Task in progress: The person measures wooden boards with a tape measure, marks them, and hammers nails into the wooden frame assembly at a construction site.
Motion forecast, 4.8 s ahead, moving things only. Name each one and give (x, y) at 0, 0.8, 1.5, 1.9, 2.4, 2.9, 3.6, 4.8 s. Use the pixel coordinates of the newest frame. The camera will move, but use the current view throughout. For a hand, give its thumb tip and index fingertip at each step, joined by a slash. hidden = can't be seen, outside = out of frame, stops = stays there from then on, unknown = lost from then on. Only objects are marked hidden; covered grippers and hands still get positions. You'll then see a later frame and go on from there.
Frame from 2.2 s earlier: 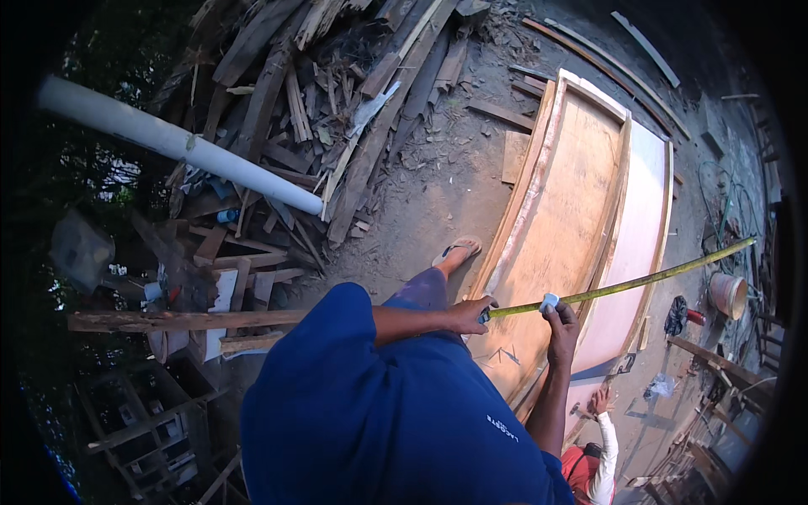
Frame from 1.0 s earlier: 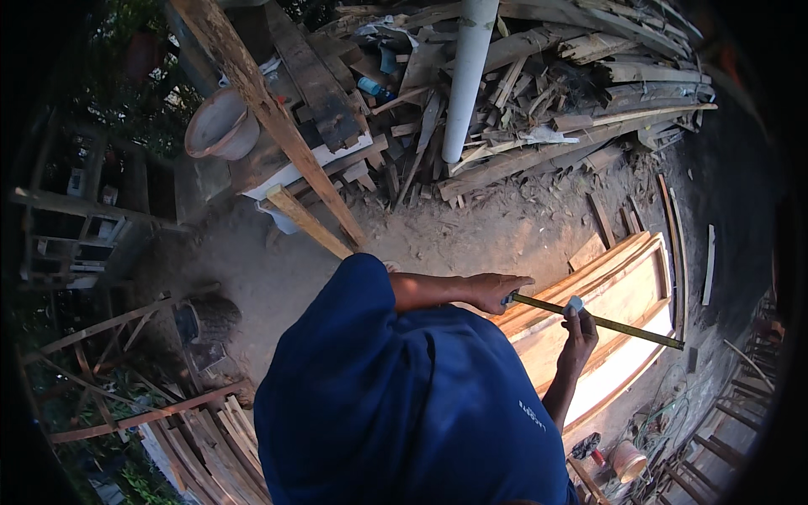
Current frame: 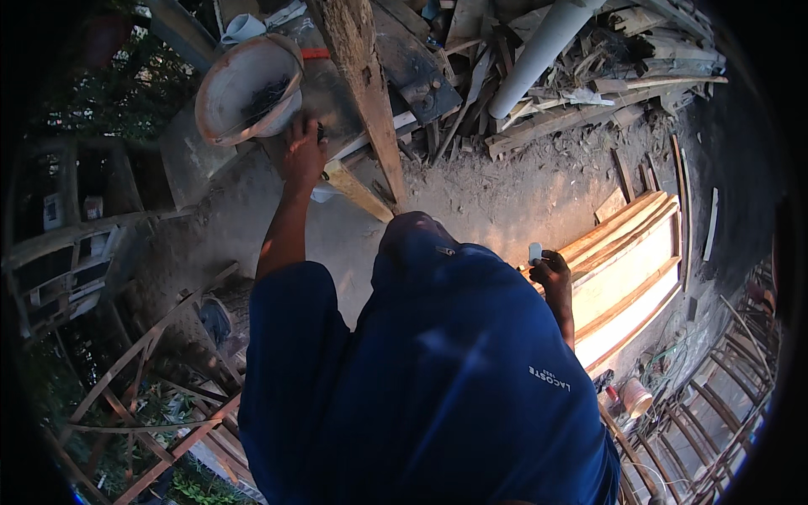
small white box: (535, 252) (389, 180) (339, 124) (339, 124) (339, 124) (339, 124) (339, 124) hidden
handful of nails: hidden hidden hidden hidden (250, 95) (223, 92) (484, 241) (528, 358)
left hand: (328, 144)/(315, 118) (379, 173)/(381, 172) (250, 86)/(247, 80) (268, 100)/(273, 96) (249, 96)/(249, 90) (221, 88)/(227, 86) (479, 239)/(478, 244) (527, 363)/(519, 359)
right hand: (538, 262)/(539, 254) (468, 223)/(466, 211) (526, 328)/(524, 328) (531, 328)/(529, 327) (526, 320)/(524, 320) (524, 311)/(523, 311) (530, 256)/(536, 238) outside

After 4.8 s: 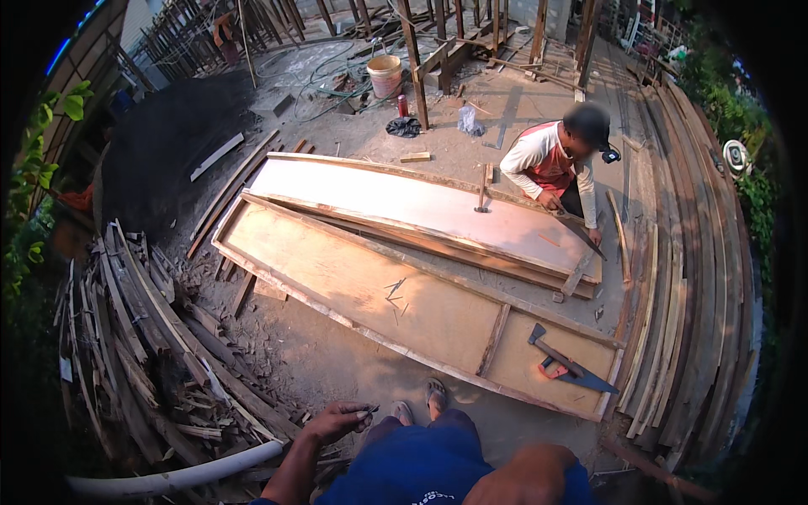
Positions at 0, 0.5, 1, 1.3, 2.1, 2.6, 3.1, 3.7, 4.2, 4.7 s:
handful of nails: (362, 410) (383, 402) (369, 401) (366, 401) (362, 396) (363, 389) (379, 401) hidden hidden hidden
hatchet with wooden handle: (552, 351) (552, 351) (552, 351) (552, 351) (552, 351) (552, 351) (552, 351) (552, 351) (544, 348) (527, 350)
left hand: (364, 414)/(374, 409) (383, 408)/(395, 407) (371, 404)/(380, 404) (366, 405)/(376, 404) (360, 398)/(372, 392) (370, 393)/(382, 390) (380, 396)/(391, 402) (434, 407)/(438, 417) (454, 437)/(453, 447) (458, 438)/(457, 449)
right hand: outside outside outside outside (469, 303)/(445, 297) (492, 415)/(491, 425) (496, 434)/(498, 437) (548, 396)/(551, 394) (563, 371)/(565, 364) (538, 375)/(540, 370)

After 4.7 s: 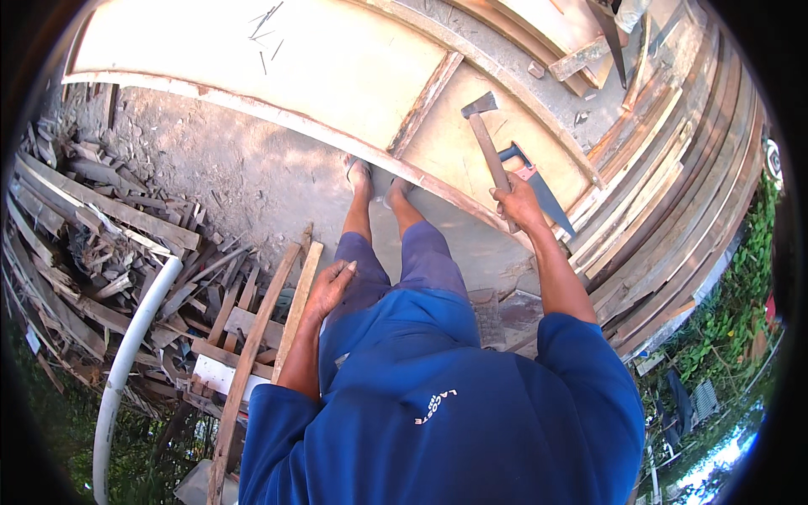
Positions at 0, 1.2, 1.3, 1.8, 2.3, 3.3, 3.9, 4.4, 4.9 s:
hatchet with wooden handle: (489, 151) (477, 199) (492, 212) (488, 214) (485, 216) (498, 137) (501, 142) stops
short wooden crosspiece: (425, 104) (485, 144) (488, 144) (499, 136) (482, 130) (487, 126) (499, 129) (505, 132) (520, 132)
left hand: (355, 265)/(354, 278) (386, 181)/(373, 173) (427, 164)/(409, 150) (463, 144)/(453, 128) (454, 137)/(438, 128) (448, 136)/(436, 127) (450, 138)/(434, 127) stops
right hand: (493, 190)/(498, 179) (456, 245)/(467, 227) (469, 248)/(476, 232) (460, 239)/(464, 228) (461, 233)/(465, 223) (484, 140)/(479, 137) (484, 146)/(479, 143) (483, 151)/(478, 149) (482, 165)/(482, 152)

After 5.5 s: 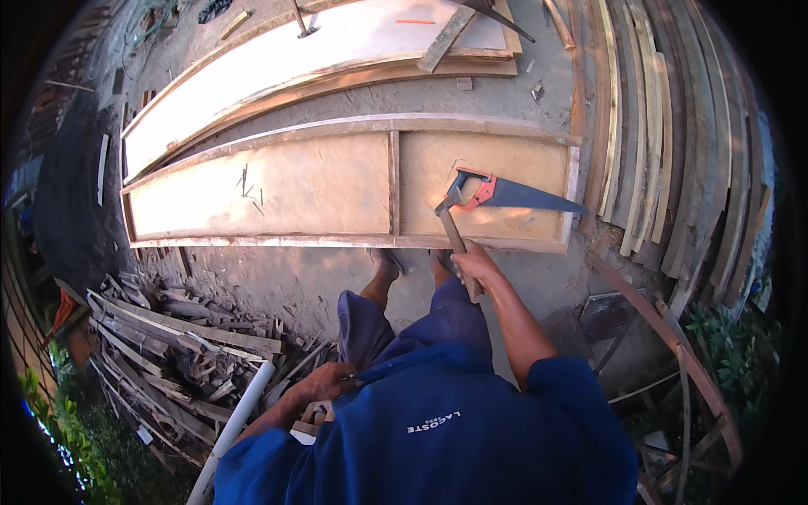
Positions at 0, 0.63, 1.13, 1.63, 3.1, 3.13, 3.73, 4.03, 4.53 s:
handful of nails: hidden (249, 239) (366, 137) (382, 111) (393, 114) (393, 115) stops
hatchet with wooden handle: (454, 236) (460, 215) (450, 149) (434, 124) (416, 57) (414, 57) (415, 49) (415, 86) (423, 87)
left hand: (357, 386)/(354, 377) (247, 229)/(252, 210) (364, 121)/(366, 124) (395, 109)/(393, 110) (401, 115)/(398, 118) (401, 115)/(398, 118) stops
right hand: (454, 257)/(453, 249) (463, 243)/(466, 225) (460, 180)/(465, 167) (448, 149)/(455, 136) (423, 92)/(429, 74) (423, 93)/(429, 75) (425, 63)/(432, 48) (423, 92)/(424, 82) (432, 92)/(432, 82)

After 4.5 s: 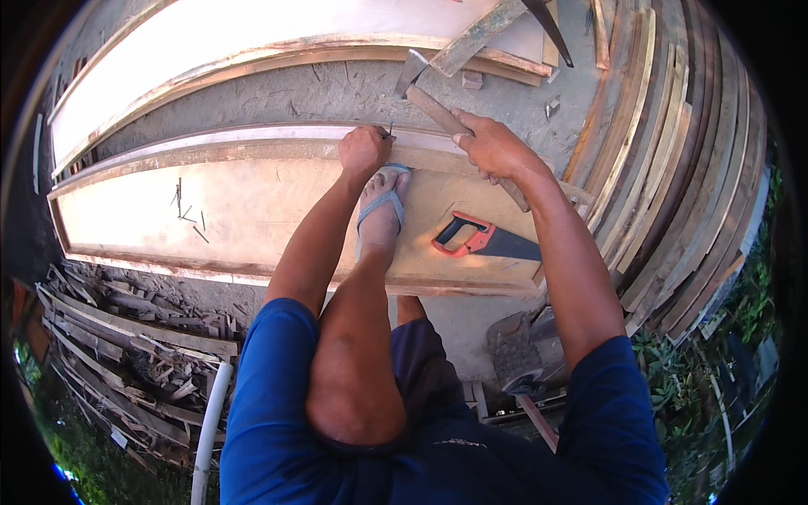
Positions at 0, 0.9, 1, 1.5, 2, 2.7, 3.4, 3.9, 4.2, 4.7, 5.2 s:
handful of nails: (383, 134) (387, 130) (385, 129) (385, 130) hidden hidden hidden hidden hidden (299, 160) (311, 178)
hatchet with wooden handle: (444, 119) (445, 132) (443, 134) (454, 92) (471, 52) (424, 144) (495, 65) (430, 149) (497, 68) (439, 158) (445, 134)
left hand: (394, 139)/(383, 135) (397, 134)/(387, 135) (396, 133)/(387, 135) (395, 135)/(383, 134) (340, 134)/(322, 127) (324, 130)/(306, 130) (325, 128)/(306, 128) (323, 130)/(304, 127) (321, 126)/(303, 126) (279, 148)/(287, 145) (300, 165)/(299, 156)
right hand: (459, 136)/(456, 109) (459, 150)/(464, 121) (458, 154)/(461, 125) (465, 123)/(465, 94) (477, 82)/(483, 51) (443, 147)/(440, 123) (469, 107)/(481, 74) (456, 151)/(459, 124) (470, 117)/(481, 84) (452, 155)/(455, 121) (458, 154)/(461, 125)

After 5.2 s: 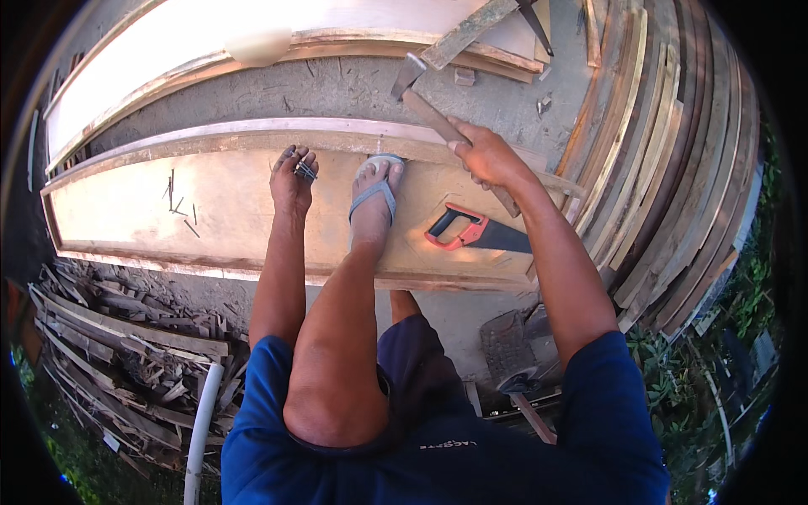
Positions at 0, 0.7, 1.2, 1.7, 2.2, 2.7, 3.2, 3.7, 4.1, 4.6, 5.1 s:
handful of nails: (304, 169) (302, 183) hidden hidden hidden hidden hidden (234, 395) (210, 328) (294, 294) hidden
hatchet with wooden handle: (439, 124) (424, 140) (485, 253) (436, 314) (397, 291) (456, 380) (463, 426) (427, 386) (395, 377) (325, 372) (316, 351)
left hand: (293, 157)/(293, 148) (290, 169)/(292, 168) (228, 300)/(234, 300) (261, 410)/(271, 400) (275, 423)/(282, 415) (277, 411)/(282, 402) (262, 408)/(264, 402) (243, 389)/(243, 389) (216, 331)/(214, 325) (296, 302)/(297, 294) (338, 278)/(340, 271)
right hand: (452, 142)/(455, 116) (431, 169)/(429, 142) (483, 288)/(495, 255) (443, 345)/(448, 321) (408, 315)/(412, 291) (465, 410)/(455, 377) (486, 444)/(449, 425) (439, 404)/(417, 394) (392, 374)/(387, 372) (314, 374)/(315, 368) (305, 353)/(301, 349)

